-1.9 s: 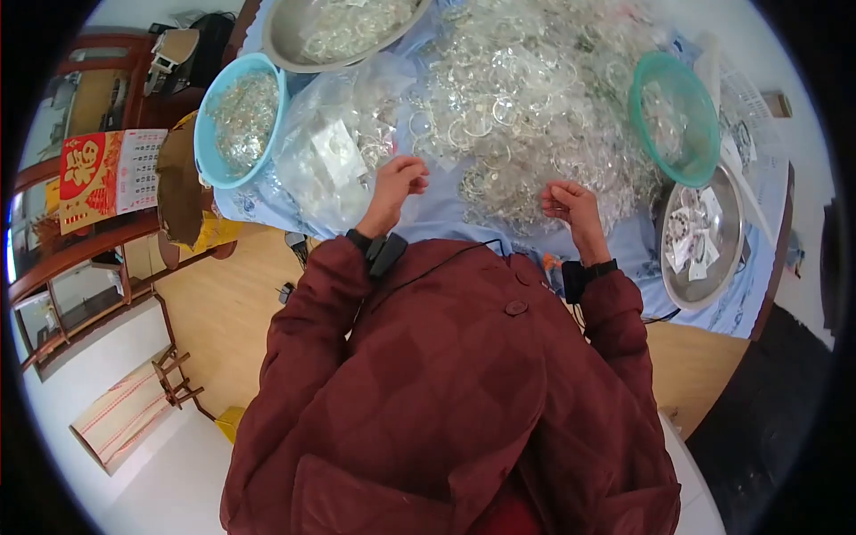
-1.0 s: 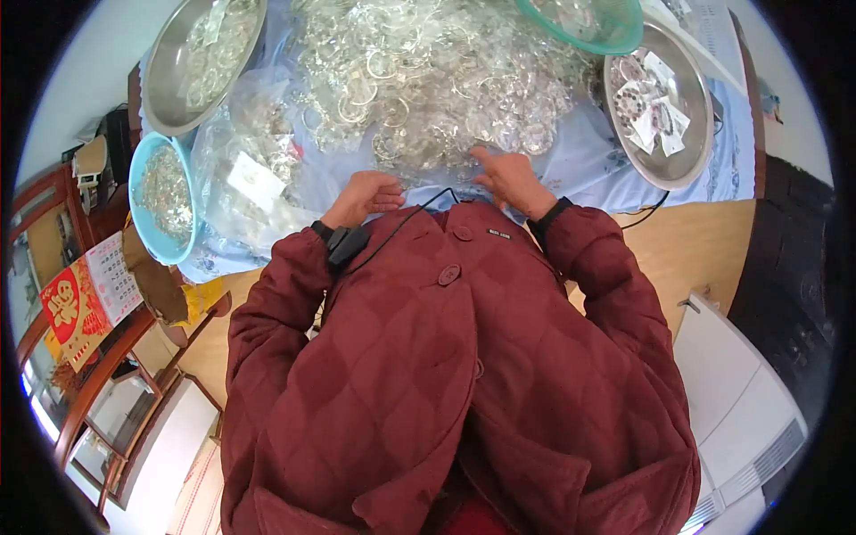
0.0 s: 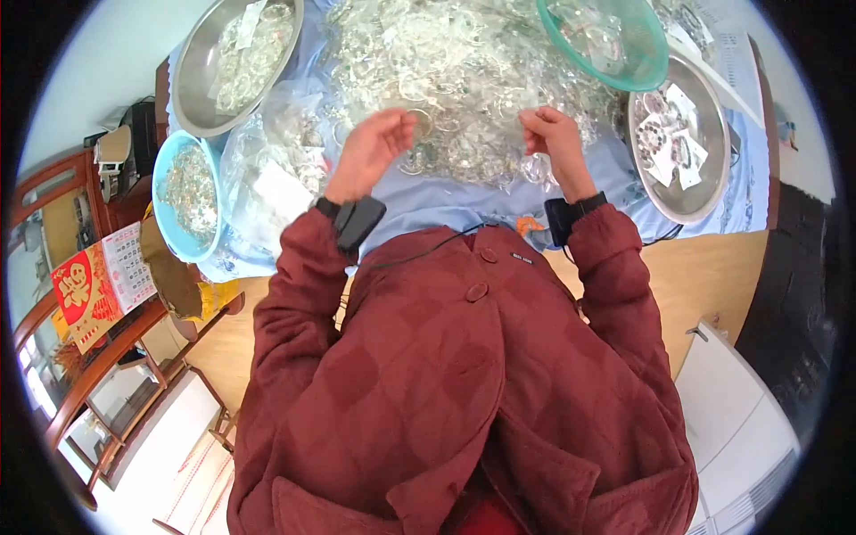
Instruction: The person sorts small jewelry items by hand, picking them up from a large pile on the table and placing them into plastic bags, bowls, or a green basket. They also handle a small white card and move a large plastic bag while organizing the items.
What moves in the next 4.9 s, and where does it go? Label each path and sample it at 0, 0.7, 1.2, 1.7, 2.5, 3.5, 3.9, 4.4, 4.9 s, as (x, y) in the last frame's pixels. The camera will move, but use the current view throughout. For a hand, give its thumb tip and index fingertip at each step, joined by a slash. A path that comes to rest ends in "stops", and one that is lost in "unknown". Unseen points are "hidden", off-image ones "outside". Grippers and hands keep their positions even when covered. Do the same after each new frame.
bracelet in small clear bag: (515, 131) (514, 140) (462, 118) (477, 113) (487, 129) (496, 111) (522, 128) hidden hidden
left hand: (392, 117)/(403, 113) (421, 154)/(413, 150) (443, 115)/(443, 112) (456, 102)/(462, 98) (469, 110)/(478, 111) (470, 97)/(476, 107) (425, 89)/(436, 92) (365, 156)/(371, 154) (400, 185)/(398, 180)
right hand: (524, 117)/(525, 123) (518, 134)/(524, 111) (493, 110)/(484, 105) (502, 106)/(495, 107) (511, 123)/(505, 128) (523, 110)/(519, 109) (545, 115)/(538, 115) (699, 71)/(687, 60) (560, 195)/(558, 190)

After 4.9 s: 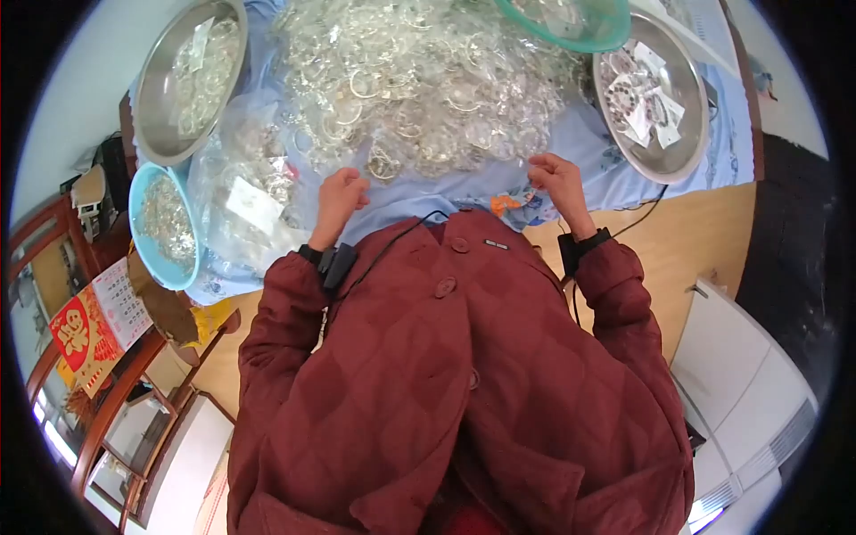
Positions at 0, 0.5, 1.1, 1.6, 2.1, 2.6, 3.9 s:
silver bangle in clear bag: hidden (427, 154) (403, 135) (415, 120) (460, 105) (449, 111) hidden
silver bangle in clear bag: hidden hidden (382, 129) (396, 107) (384, 95) (360, 91) hidden
left hand: (366, 182)/(364, 177) (392, 148)/(395, 150) (385, 129)/(388, 124) (387, 103)/(401, 96) (373, 92)/(384, 87) (420, 114)/(430, 114) (371, 143)/(379, 142)
right hand: (532, 169)/(531, 164) (459, 145)/(463, 145) (439, 123)/(432, 129) (450, 107)/(440, 100) (486, 98)/(478, 94) (481, 100)/(473, 98) outside

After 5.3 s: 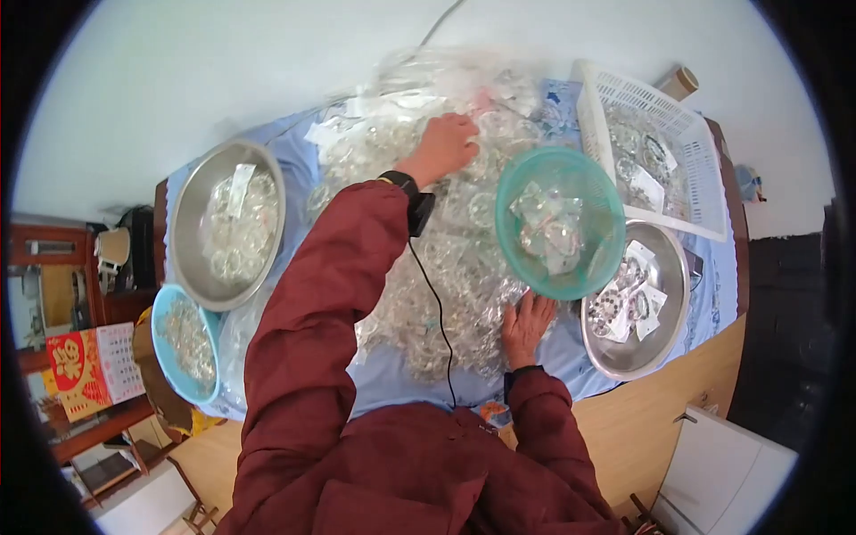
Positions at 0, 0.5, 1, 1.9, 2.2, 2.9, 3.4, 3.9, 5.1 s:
green plastic basket: (559, 222) (559, 222) (559, 222) (559, 222) (556, 229) (631, 196) (652, 236) (668, 253) (596, 229)
left hand: (474, 149)/(475, 135) (534, 155)/(531, 124) (478, 183)/(486, 165) (442, 199)/(452, 184) (482, 210)/(482, 192) (525, 273)/(530, 262) (522, 256)/(521, 248) (515, 242)/(527, 214) (497, 220)/(506, 207)
right hand: (510, 308)/(530, 288) (510, 310)/(528, 287) (509, 308)/(532, 286) (511, 308)/(533, 288) (559, 315)/(566, 299) (624, 289)/(618, 268) (642, 311)/(636, 287) (656, 325)/(650, 303) (606, 305)/(605, 285)

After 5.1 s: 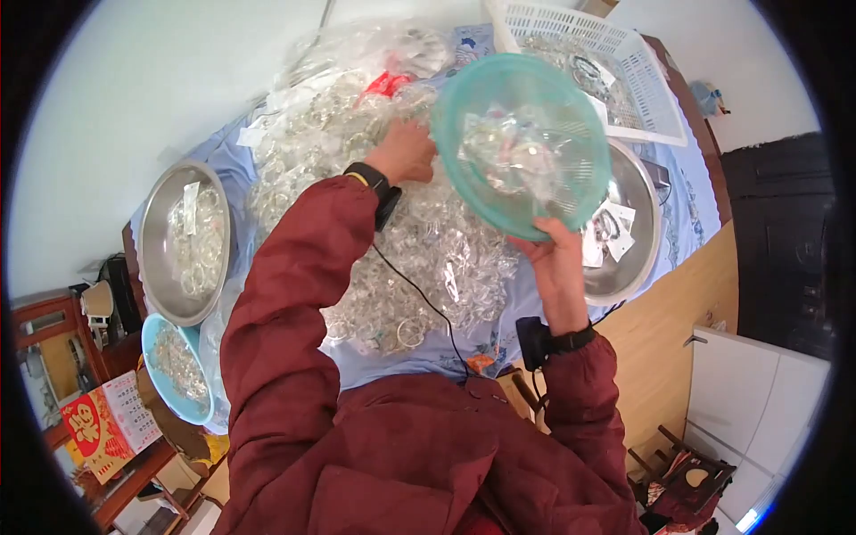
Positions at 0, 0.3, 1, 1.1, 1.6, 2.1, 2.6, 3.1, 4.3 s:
green plastic basket: (522, 147) (481, 161) (469, 154) (467, 157) (475, 186) stops
small clear jewelry packet: hidden hidden hidden hidden hidden hidden hidden (397, 347) (366, 321)
left hand: (422, 166)/(430, 152) (386, 207)/(397, 180) (313, 288)/(301, 258) (317, 305)/(303, 278) (314, 348)/(301, 330) (331, 368)/(332, 365) (362, 364)/(363, 356) (367, 348)/(372, 342) (343, 327)/(350, 319)
right hand: (545, 219)/(542, 199) (488, 214)/(487, 196) (480, 199)/(474, 190) (482, 205)/(474, 195) (507, 294)/(508, 280) (503, 326)/(506, 315) (496, 317)/(504, 302) (486, 312)/(496, 308) (379, 306)/(375, 292)

